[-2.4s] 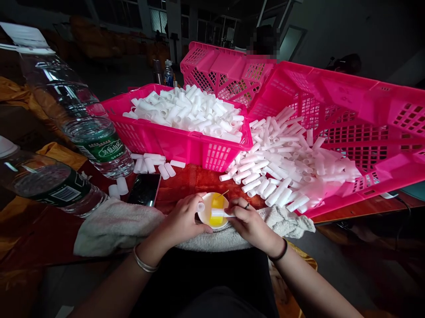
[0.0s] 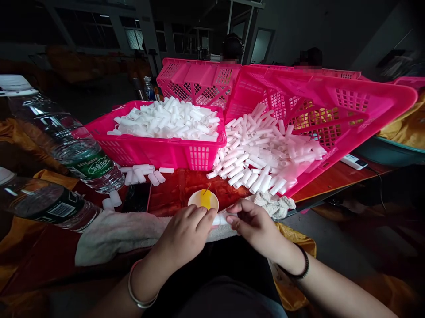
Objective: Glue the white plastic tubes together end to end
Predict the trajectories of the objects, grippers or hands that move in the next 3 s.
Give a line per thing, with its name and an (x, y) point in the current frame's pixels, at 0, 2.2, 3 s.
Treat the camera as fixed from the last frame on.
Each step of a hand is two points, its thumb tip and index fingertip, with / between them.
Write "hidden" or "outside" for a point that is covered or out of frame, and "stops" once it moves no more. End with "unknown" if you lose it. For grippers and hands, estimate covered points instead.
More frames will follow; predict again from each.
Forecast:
right hand: (228, 215)/(231, 217) (209, 190)/(210, 194) (210, 193)/(209, 198)

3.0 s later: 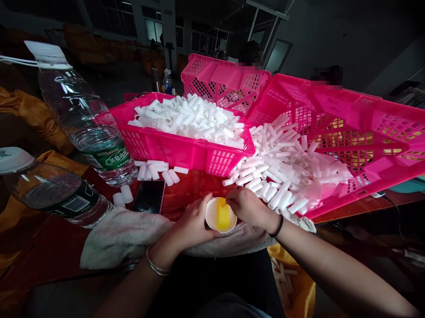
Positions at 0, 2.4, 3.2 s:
white bowl with yellow sponge: (220, 216) (233, 209) (221, 214)
left hand: (217, 235)/(214, 194) (224, 225)/(225, 195) (216, 230)/(213, 196)
right hand: (230, 202)/(227, 206) (259, 203)/(254, 200) (241, 193)/(237, 196)

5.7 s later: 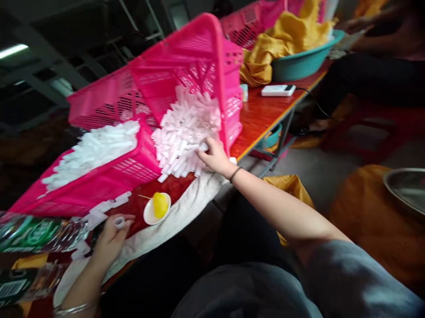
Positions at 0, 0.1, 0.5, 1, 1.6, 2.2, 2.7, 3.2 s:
long white plastic tube: (203, 148) (197, 158) (159, 199) (154, 204) (156, 204) (155, 204) (157, 205) (161, 202)
short white plastic tube: hidden (124, 222) (142, 219) (145, 218) stops
right hand: (197, 152)/(199, 149) (192, 159)/(194, 157) (161, 195)/(160, 195) (161, 201)/(153, 203) (161, 202)/(157, 201) (158, 204)/(156, 202) (160, 203)/(158, 200) (165, 202)/(162, 200)

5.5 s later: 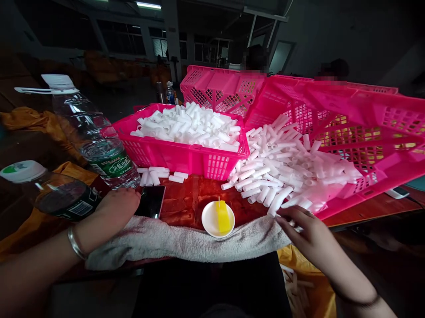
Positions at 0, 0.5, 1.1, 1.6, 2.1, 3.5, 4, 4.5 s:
long white plastic tube: hidden (242, 178) (227, 209) (229, 215) (227, 215) (253, 269) hidden hidden
short white plastic tube: hidden hidden (190, 224) (207, 218) (208, 215) (244, 277) hidden hidden
long white plastic tube: hidden hidden hidden hidden hidden (279, 200) (279, 200) (252, 212)
left hand: (128, 199)/(135, 203) (127, 206)/(132, 214) (185, 229)/(196, 209) (218, 238)/(212, 211) (217, 239)/(213, 206) (261, 294)/(260, 279) (129, 205)/(130, 209) unknown
right hand: (278, 219)/(275, 216) (242, 182)/(240, 178) (235, 215)/(225, 202) (236, 217)/(230, 213) (234, 219)/(231, 218) (254, 260)/(254, 276) (296, 226)/(292, 226) (262, 215)/(265, 213)

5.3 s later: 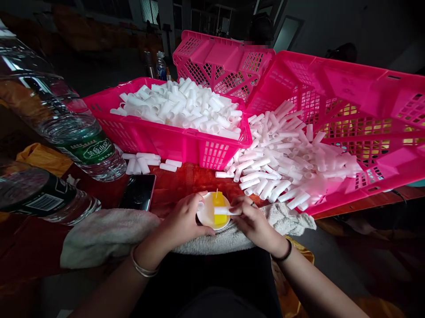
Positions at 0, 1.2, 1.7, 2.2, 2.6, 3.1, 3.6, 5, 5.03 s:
long white plastic tube: (226, 211) (235, 207) (242, 223) (257, 262) (334, 269) hidden hidden hidden hidden
short white plastic tube: (200, 207) (199, 203) (215, 225) (266, 250) (310, 271) hidden hidden hidden hidden
long white plastic tube: (224, 175) (224, 175) (224, 175) (224, 175) (224, 175) (220, 174) (225, 214) (228, 217) (228, 217)
short white plastic tube: (168, 167) (168, 167) (168, 167) (168, 167) (175, 175) (185, 188) (190, 212) (201, 206) (201, 206)
left hand: (213, 233)/(209, 198) (201, 207)/(204, 201) (212, 231)/(214, 223) unknown
right hand: (233, 216)/(229, 213) (240, 216)/(239, 207) (242, 230)/(236, 228) (254, 245)/(256, 266) (308, 248)/(309, 247) (221, 176)/(223, 177) (233, 220)/(225, 215) (235, 222)/(230, 215) (236, 223)/(230, 219)

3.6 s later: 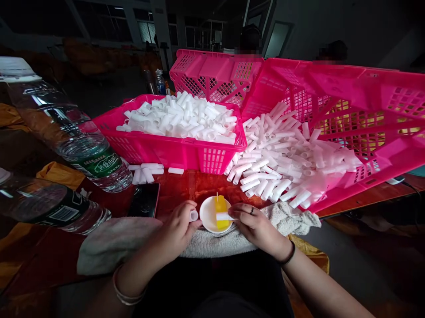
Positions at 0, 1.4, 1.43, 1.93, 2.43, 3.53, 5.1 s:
long white plastic tube: (226, 216) (230, 219) (229, 218) (237, 221) (324, 255) hidden hidden
short white plastic tube: (193, 216) (203, 210) (204, 210) (219, 224) (303, 251) hidden hidden
long white plastic tube: hidden hidden hidden hidden hidden (230, 212) (243, 222)
short white plastic tube: (176, 170) (176, 170) (176, 170) (176, 170) (180, 169) (207, 212) (224, 225)
left hand: (197, 222)/(198, 211) (215, 235)/(211, 201) (215, 235)/(211, 202) (212, 226)/(217, 218) (184, 179)/(186, 172) (217, 236)/(212, 203) (218, 231)/(220, 225)
right hand: (235, 222)/(227, 217) (237, 224)/(232, 217) (238, 224)/(232, 220) (238, 222)/(236, 222) (304, 232)/(312, 231) (235, 215)/(228, 209) (240, 223)/(238, 226)

